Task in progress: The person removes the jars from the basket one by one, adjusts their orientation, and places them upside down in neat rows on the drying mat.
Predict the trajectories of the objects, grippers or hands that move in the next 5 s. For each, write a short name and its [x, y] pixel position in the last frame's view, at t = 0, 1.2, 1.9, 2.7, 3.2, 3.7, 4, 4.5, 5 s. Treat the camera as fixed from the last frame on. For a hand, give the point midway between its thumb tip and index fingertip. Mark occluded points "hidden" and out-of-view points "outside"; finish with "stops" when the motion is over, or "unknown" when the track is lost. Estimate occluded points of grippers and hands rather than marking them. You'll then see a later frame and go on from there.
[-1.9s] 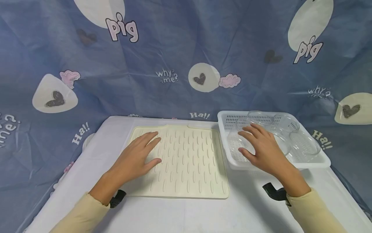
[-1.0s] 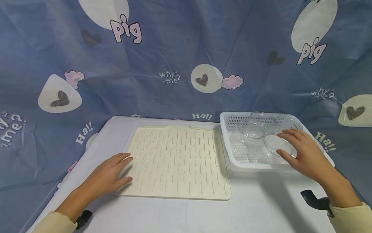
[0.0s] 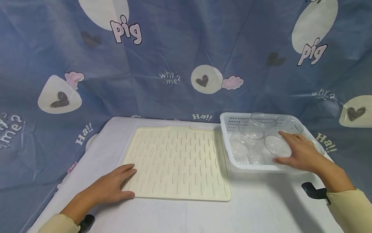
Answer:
clear plastic jar: [272, 150] [278, 143] [284, 136] [287, 132] [285, 127] [274, 120] [260, 116] [232, 115] [211, 116]
right hand: [271, 146] [279, 136] [288, 130] [290, 124] [287, 119] [273, 112] [258, 110] [230, 109] [207, 112]

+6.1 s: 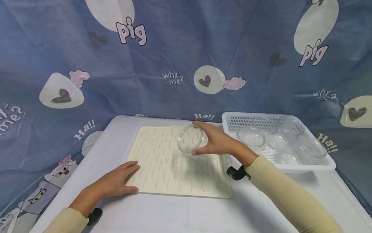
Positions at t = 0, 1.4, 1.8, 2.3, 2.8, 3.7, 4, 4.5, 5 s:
clear plastic jar: [195, 142] [187, 160] [186, 160] [184, 161] [185, 162] [188, 159] [188, 160] [185, 160] [185, 159]

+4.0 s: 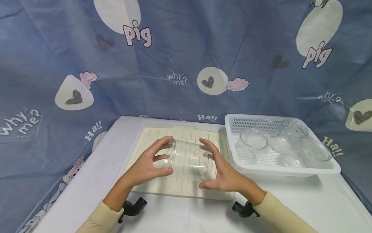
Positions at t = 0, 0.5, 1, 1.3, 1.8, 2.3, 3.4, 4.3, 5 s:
clear plastic jar: [191, 159] [187, 159] [187, 158] [192, 152] [194, 148] [195, 144] [187, 138] [164, 132] [162, 128]
left hand: [170, 153] [166, 153] [163, 154] [152, 160] [136, 173] [137, 177] [141, 181] stops
right hand: [197, 163] [197, 163] [197, 161] [201, 154] [199, 147] [196, 143] [187, 135] [161, 126] [160, 116]

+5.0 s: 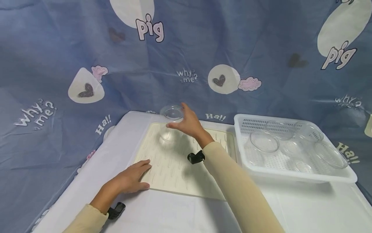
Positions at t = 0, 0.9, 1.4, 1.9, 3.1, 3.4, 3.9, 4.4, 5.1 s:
clear plastic jar: [170, 126] [165, 126] stops
right hand: [169, 113] [164, 117] [159, 117] [160, 118] [192, 139] [231, 144] [278, 150] [272, 146] [264, 143]

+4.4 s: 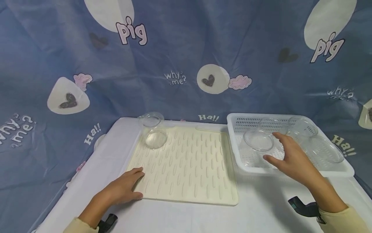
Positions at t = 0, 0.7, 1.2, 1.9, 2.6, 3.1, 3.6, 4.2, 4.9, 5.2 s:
clear plastic jar: [255, 148] [255, 148] [254, 147] [253, 150] [266, 148] [273, 145] [275, 144] [276, 138] [267, 128] [260, 121]
right hand: [265, 145] [257, 142] [254, 141] [253, 145] [268, 145] [276, 141] [278, 139] [278, 134] [269, 119] [261, 113]

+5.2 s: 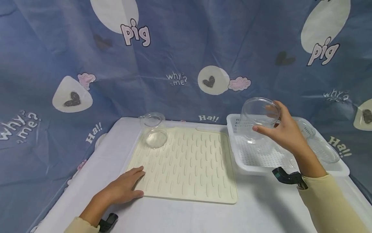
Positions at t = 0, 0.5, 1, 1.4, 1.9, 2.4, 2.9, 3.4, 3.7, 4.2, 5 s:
clear plastic jar: [259, 121] [236, 119] [217, 123] [208, 131] [207, 135] [207, 139] [206, 139] [206, 140] [207, 141] [204, 144] [194, 152]
right hand: [260, 113] [236, 111] [216, 116] [205, 125] [204, 131] [203, 133] [201, 134] [201, 134] [202, 135] [199, 139] [192, 151]

